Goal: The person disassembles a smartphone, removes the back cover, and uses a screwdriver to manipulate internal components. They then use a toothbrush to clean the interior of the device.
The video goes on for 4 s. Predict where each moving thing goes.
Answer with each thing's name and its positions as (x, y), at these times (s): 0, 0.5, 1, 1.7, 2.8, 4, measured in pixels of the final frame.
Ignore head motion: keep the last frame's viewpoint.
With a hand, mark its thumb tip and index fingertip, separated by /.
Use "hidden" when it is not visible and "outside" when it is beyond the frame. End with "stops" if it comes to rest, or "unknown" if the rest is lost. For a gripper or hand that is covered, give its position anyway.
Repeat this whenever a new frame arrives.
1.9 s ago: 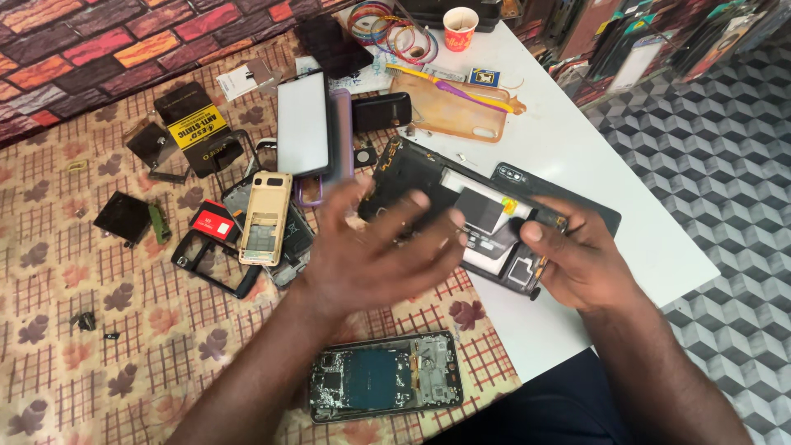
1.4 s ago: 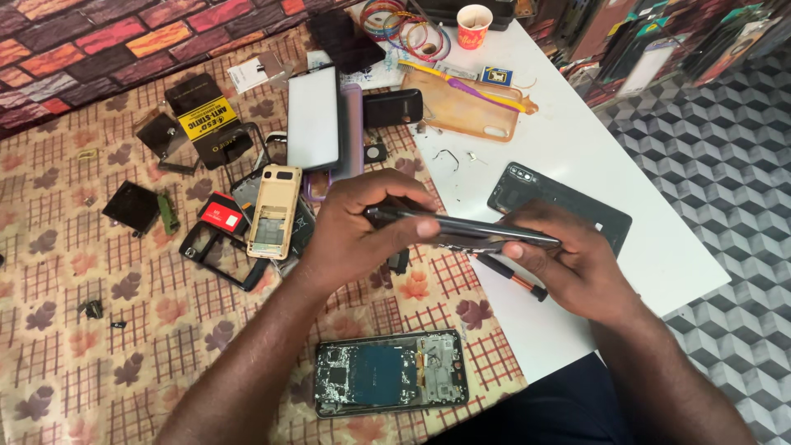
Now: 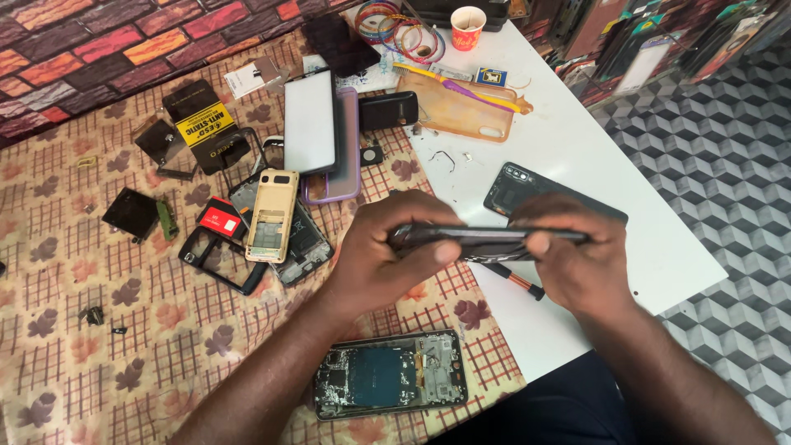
black phone midframe: (487, 240) (439, 249) (431, 254) (434, 255) (396, 228) (390, 231)
black and orange screwdriver: (510, 276) (510, 276) (510, 276) (510, 276) (510, 276) (493, 264)
left hand: (456, 260)/(453, 222) (456, 290)/(463, 187) (393, 244)/(469, 207) (402, 225)/(464, 211) (351, 191)/(422, 178) (316, 192)/(403, 182)
right hand: (537, 239)/(530, 227) (510, 252)/(487, 244) (488, 259)/(462, 264) (483, 249)/(462, 263) (510, 273)/(507, 247) (499, 301)/(483, 255)

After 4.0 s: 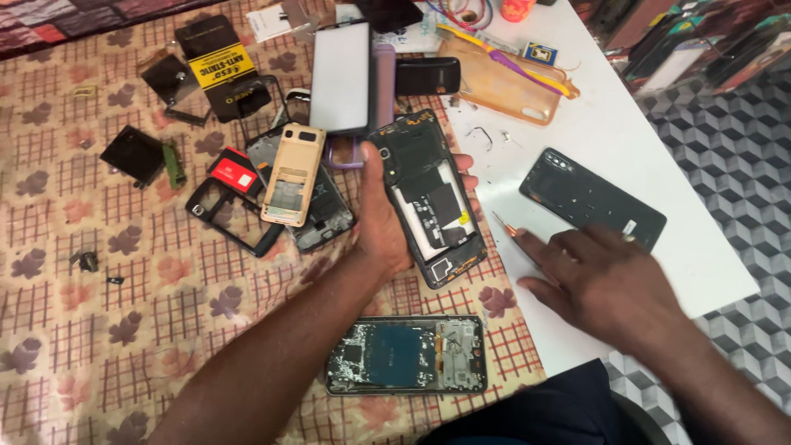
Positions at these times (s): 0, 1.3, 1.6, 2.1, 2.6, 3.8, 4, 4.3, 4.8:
black phone midframe: (429, 199) (433, 202) (438, 204) (435, 209) stops
yellow and purple toothbrush: (506, 61) (540, 142) (510, 170) (543, 190) (545, 154) (541, 76) (541, 80) stops
black and orange screwdriver: (529, 246) (524, 271) stops
left hand: (358, 148)/(449, 149) (364, 151)/(442, 129) (365, 155)/(399, 105) (369, 143)/(427, 110) (369, 143)/(433, 110) (380, 142)/(437, 103) (386, 143)/(438, 106) (382, 144)/(441, 108) (383, 145)/(447, 117)
right hand: (531, 284)/(521, 235) (570, 176)/(571, 150) (541, 212)/(538, 183) (577, 224)/(566, 186) (576, 194)/(568, 174) (568, 101)/(560, 88) (565, 103)/(561, 85) (561, 106)/(563, 88) (559, 109)/(562, 96)

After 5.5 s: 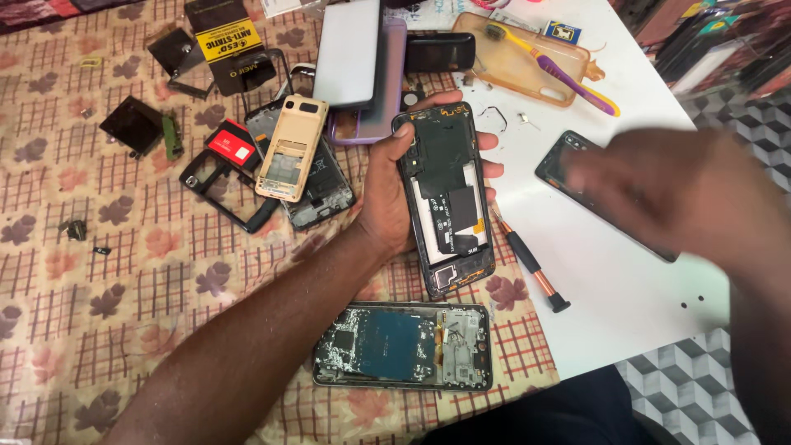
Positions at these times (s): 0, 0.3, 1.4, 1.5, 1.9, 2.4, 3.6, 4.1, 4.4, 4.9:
black phone midframe: (445, 198) (447, 194) (452, 181) stops
black and orange screwdriver: (530, 261) (527, 256) (788, 267) (790, 255) (783, 237) (777, 236) (770, 243) stops
left hand: (405, 121)/(461, 95) (399, 117)/(460, 92) (404, 105)/(461, 82) (404, 101)/(460, 78) (409, 103)/(467, 75) (413, 100)/(470, 75) (413, 101)/(469, 80) stops
right hand: (579, 191)/(587, 175) (547, 317)/(532, 271) outside outside outside outside outside outside outside outside

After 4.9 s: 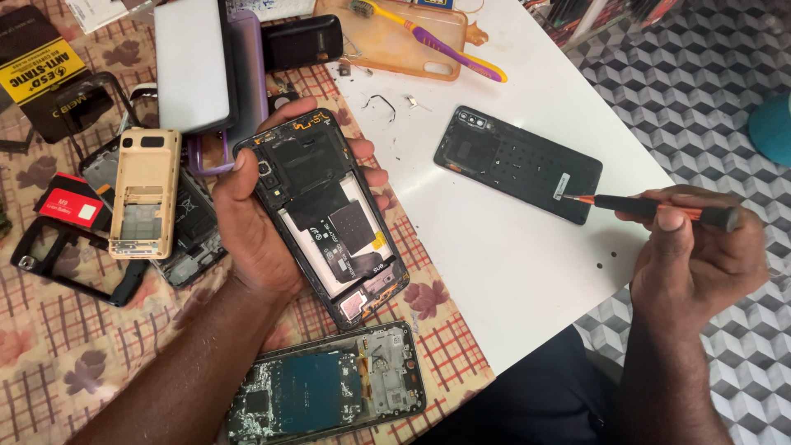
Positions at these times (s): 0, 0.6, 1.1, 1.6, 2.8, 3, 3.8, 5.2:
black phone midframe: (325, 218) (348, 223) (352, 223) (356, 224) stops
black and orange screwdriver: (649, 208) (648, 208) (656, 206) (629, 232) (569, 327) (572, 326) (521, 318) (515, 310)
left hand: (240, 154)/(312, 111) (273, 137)/(332, 109) (282, 141)/(337, 115) (286, 143)/(341, 117) (288, 139)/(339, 109) (285, 138)/(339, 109) (290, 141)/(343, 115) (289, 145)/(343, 116)
right hand: (672, 208)/(673, 209) (673, 205)/(668, 211) (683, 207)/(678, 208) (663, 237)/(653, 233) (590, 333)/(594, 312) (596, 332)/(598, 311) (534, 322)/(539, 299) (526, 313)/(533, 294)

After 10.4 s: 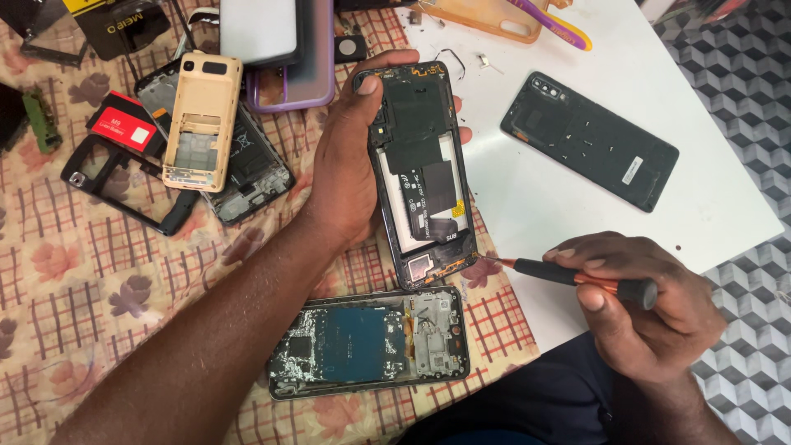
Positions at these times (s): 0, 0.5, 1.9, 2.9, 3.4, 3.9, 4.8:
black and orange screwdriver: (572, 277) (573, 277) (604, 280) (578, 274) (573, 271) (572, 275) (576, 288)
right hand: (584, 280)/(591, 264) (587, 282)/(595, 265) (624, 281)/(621, 267) (587, 273)/(591, 257) (582, 273)/(589, 255) (588, 279)/(593, 259) (587, 287)/(594, 273)

